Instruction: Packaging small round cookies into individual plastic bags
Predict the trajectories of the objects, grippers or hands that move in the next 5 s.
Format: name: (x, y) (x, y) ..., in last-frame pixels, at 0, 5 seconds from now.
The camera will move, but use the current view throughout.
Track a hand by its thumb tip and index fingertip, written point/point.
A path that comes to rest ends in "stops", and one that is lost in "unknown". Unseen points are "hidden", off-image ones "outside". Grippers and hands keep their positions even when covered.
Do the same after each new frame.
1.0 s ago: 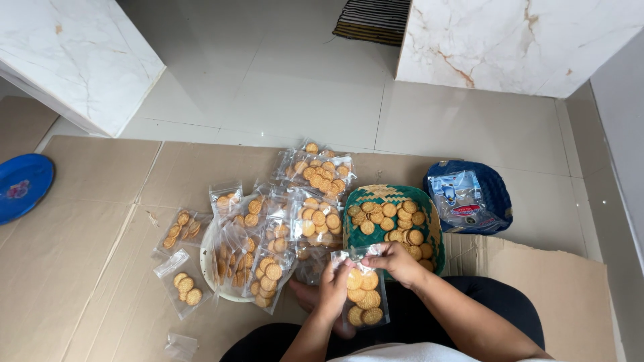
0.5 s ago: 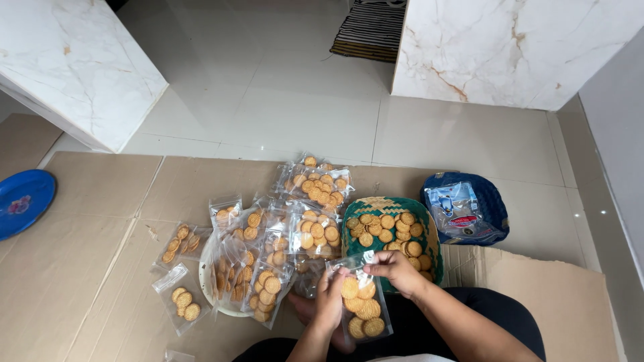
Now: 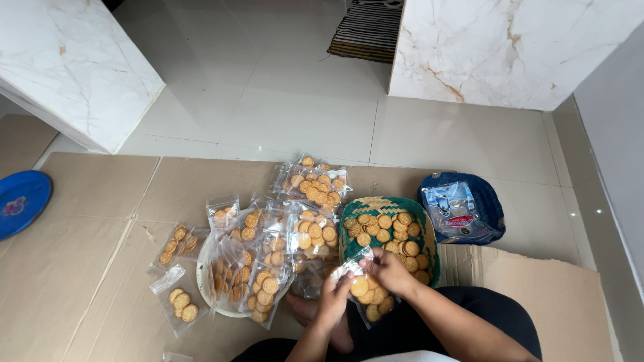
left hand: (351, 273)/(355, 268) (335, 260)/(341, 259)

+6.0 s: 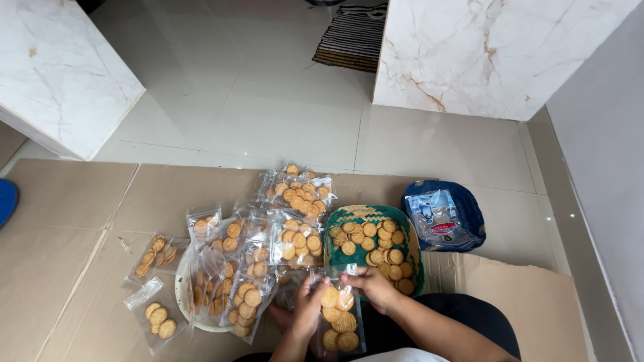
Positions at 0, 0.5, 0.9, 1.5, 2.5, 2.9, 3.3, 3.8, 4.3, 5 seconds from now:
clear zip bag of cookies: (339, 315) (350, 311) (350, 305) (350, 302) (346, 297) (337, 306) (318, 297) (284, 286) (286, 278) (304, 272)
left hand: (327, 279)/(326, 279) (337, 282)/(337, 280) (338, 277)/(337, 278) (339, 273)/(338, 271) (340, 283)/(336, 273) (323, 286)/(326, 283) (318, 299)/(313, 290) (280, 294)/(269, 284) (285, 286)/(274, 280) (303, 285)/(296, 285)
right hand: (341, 279)/(338, 274) (344, 282)/(341, 278) (347, 278)/(348, 275) (342, 275)/(346, 271) (345, 260)/(346, 270) (341, 269)/(339, 280) (330, 301)/(332, 298) (340, 296)/(341, 294) stops

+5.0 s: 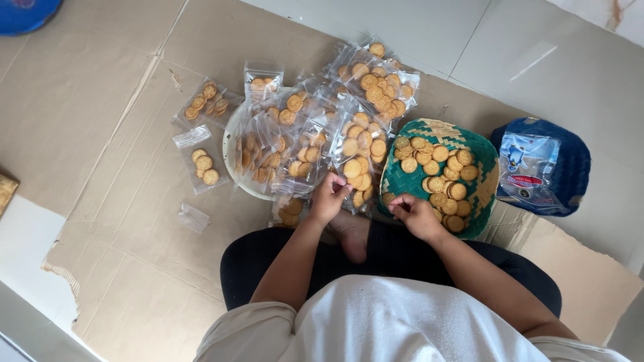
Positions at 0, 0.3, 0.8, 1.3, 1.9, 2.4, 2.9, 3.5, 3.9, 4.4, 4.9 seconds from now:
clear zip bag with a few cookies: hidden hidden (198, 164) (198, 164) (190, 166) (270, 198) (416, 256) (426, 253) (427, 250) (418, 247) (424, 249)
left hand: (351, 185)/(343, 182) (346, 198)/(339, 172) (186, 191)/(181, 186) (196, 206)/(189, 207) (216, 203)/(197, 193) (286, 213)/(283, 211) (386, 246)/(379, 237) (390, 256)/(396, 243) (392, 238)/(407, 211) (390, 245)/(402, 217) (397, 251)/(409, 212)
right hand: (390, 208)/(390, 206) (392, 208)/(392, 206) (391, 207)/(391, 205) (392, 205)/(392, 204) (392, 209)/(392, 206) (389, 211)/(390, 206) (380, 240)/(380, 237) (395, 233)/(394, 220) (391, 229)/(392, 216) stops

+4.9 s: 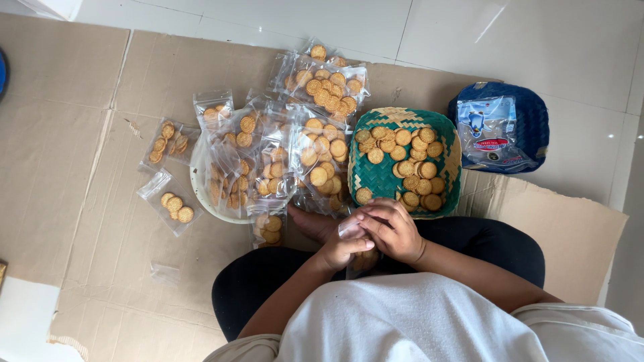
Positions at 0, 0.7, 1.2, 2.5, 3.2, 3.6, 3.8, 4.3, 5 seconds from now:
clear zip bag with a few cookies: (359, 249) (351, 247) (365, 232) (361, 219) (359, 212) stops
small round cookie: hidden hidden hidden hidden (385, 177) (389, 172) (394, 162) (392, 167) (386, 189)
left hand: (374, 244)/(378, 204) (358, 248)/(373, 220) (372, 246)/(372, 215) (364, 237)/(364, 213) (363, 229)/(365, 206) (358, 228)/(366, 204) stops
right hand: (363, 223)/(357, 218) (370, 230)/(378, 225) (369, 221)/(379, 217) (405, 175)/(408, 171) (388, 174)/(386, 166) (395, 177)/(396, 170) (397, 170)/(400, 152) (396, 174)/(397, 156) (390, 193)/(380, 181)

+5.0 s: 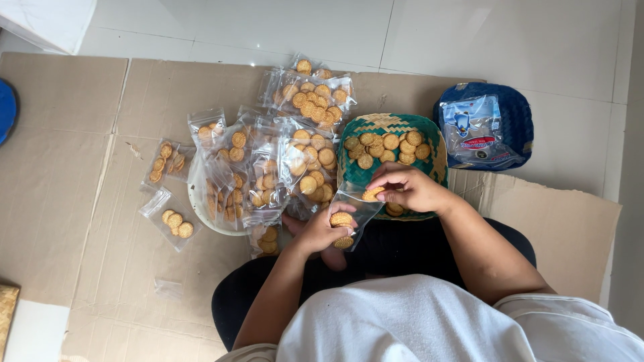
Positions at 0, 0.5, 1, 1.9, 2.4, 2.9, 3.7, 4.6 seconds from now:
clear zip bag with a few cookies: (349, 216) (351, 213) (351, 217) (328, 209) (333, 213) (338, 218) (340, 222) (341, 224)
small round cookie: (372, 194) (363, 209) (359, 219) (336, 211) (340, 216) (343, 222) (345, 226) (348, 227)
small round cookie: hidden hidden hidden hidden hidden (366, 167) (364, 177) (354, 207)
left hand: (350, 233)/(355, 209) (355, 232)/(355, 208) (355, 227)/(357, 210) (334, 218)/(332, 199) (337, 221)/(335, 203) (336, 228)/(339, 205) (338, 232)/(343, 208) (341, 234)/(344, 211)
right hand: (377, 198)/(366, 187) (371, 212)/(364, 202) (375, 210)/(364, 210) (401, 167)/(403, 165) (390, 198)/(391, 197) (371, 171)/(368, 151) (370, 179)/(372, 169) (363, 212)/(352, 198)

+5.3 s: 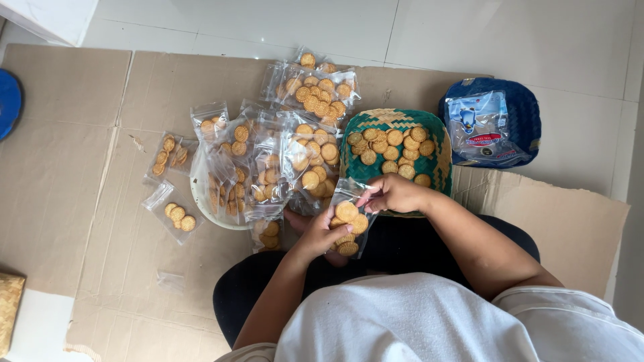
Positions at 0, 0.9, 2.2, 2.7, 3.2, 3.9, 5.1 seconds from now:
clear zip bag with a few cookies: (348, 219) (317, 211) (344, 226) (342, 226) (344, 225) (345, 229) (355, 201)
small round cookie: (346, 211) (307, 207) (336, 220) (336, 218) (340, 218) (339, 220) hidden
small round cookie: hidden hidden (362, 180) (358, 200) (360, 214) (358, 220) (375, 193)
left hand: (357, 227)/(355, 210) (324, 211)/(321, 200) (352, 236)/(346, 224) (351, 232)/(346, 221) (355, 231)/(350, 218) (356, 227)/(351, 214) outside
right hand: (365, 212)/(359, 204) (386, 169)/(387, 163) (368, 179)/(369, 168) (359, 192)/(357, 191) (363, 214)/(353, 207) (358, 216)/(354, 212) (379, 179)/(379, 176)

